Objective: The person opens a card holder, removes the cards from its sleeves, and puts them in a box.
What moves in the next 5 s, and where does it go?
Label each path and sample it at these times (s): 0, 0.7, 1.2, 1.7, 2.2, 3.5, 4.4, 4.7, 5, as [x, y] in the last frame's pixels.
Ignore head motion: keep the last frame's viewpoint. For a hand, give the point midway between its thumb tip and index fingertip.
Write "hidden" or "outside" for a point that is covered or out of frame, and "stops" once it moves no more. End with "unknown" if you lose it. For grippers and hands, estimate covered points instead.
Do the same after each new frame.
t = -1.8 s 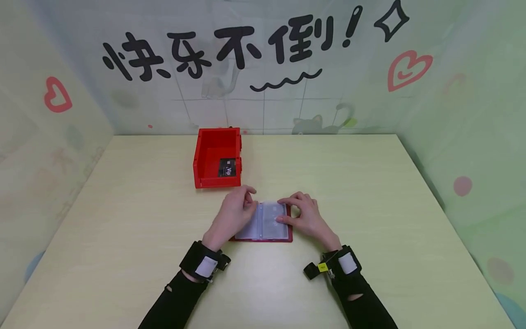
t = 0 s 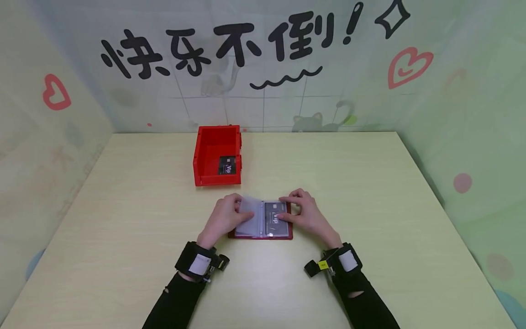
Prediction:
black VIP card: [276, 219] [276, 219] [275, 219] [275, 219] [275, 219] [271, 219] [253, 214] [242, 203] [237, 189]
left hand: [245, 204] [261, 207] [262, 207] [263, 206] [263, 207] [261, 206] [246, 203] [238, 193] [231, 182]

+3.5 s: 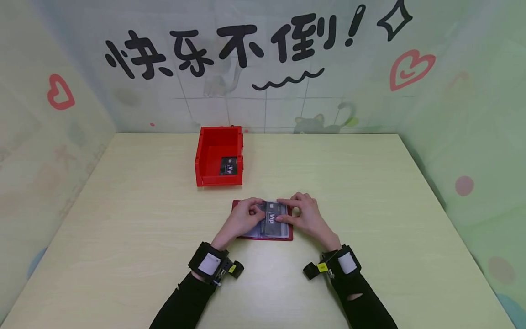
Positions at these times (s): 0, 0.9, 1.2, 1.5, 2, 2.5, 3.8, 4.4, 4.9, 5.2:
black VIP card: [272, 219] [254, 215] [244, 203] [238, 189] [224, 168] [228, 159] [228, 167] stops
left hand: [262, 206] [248, 203] [239, 193] [232, 182] [219, 168] [223, 163] [231, 178] [252, 205] [260, 224] [261, 224]

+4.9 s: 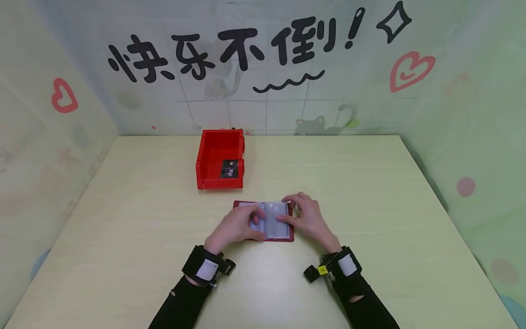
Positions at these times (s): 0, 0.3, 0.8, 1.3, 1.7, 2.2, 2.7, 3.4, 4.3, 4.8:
left hand: [261, 226] [262, 226] [263, 212] [258, 217] [252, 206] [249, 204] [258, 213] stops

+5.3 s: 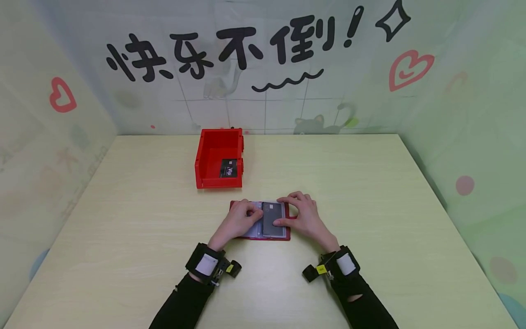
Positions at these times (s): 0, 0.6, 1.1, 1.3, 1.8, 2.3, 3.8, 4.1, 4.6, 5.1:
plain black chip card: [273, 219] [269, 220] [264, 219] [264, 219] [260, 219] [255, 216] [224, 164] [226, 165] [230, 166] [230, 167]
left hand: [259, 214] [259, 216] [255, 211] [256, 212] [256, 215] [252, 210] [217, 161] [218, 159] [226, 167] [230, 178]

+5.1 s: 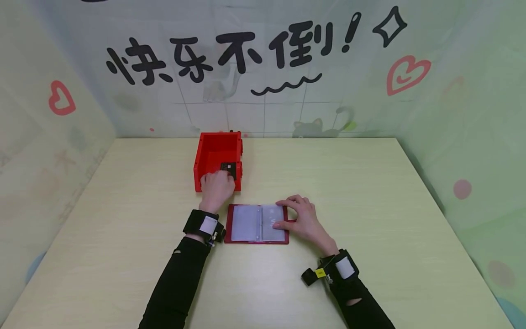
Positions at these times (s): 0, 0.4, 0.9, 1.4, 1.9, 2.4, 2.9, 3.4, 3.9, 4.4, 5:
left hand: [228, 181] [229, 176] [253, 206] [258, 218] [260, 213] [249, 216] [244, 207] [249, 212] [255, 214] stops

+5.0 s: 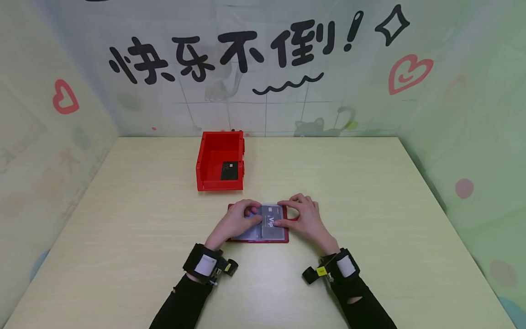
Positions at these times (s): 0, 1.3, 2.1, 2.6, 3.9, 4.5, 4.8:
black VIP card: [271, 222] [270, 222] [261, 221] [254, 222] [225, 164] [230, 170] [230, 170]
left hand: [259, 210] [260, 211] [252, 210] [245, 209] [218, 160] [229, 177] [233, 180]

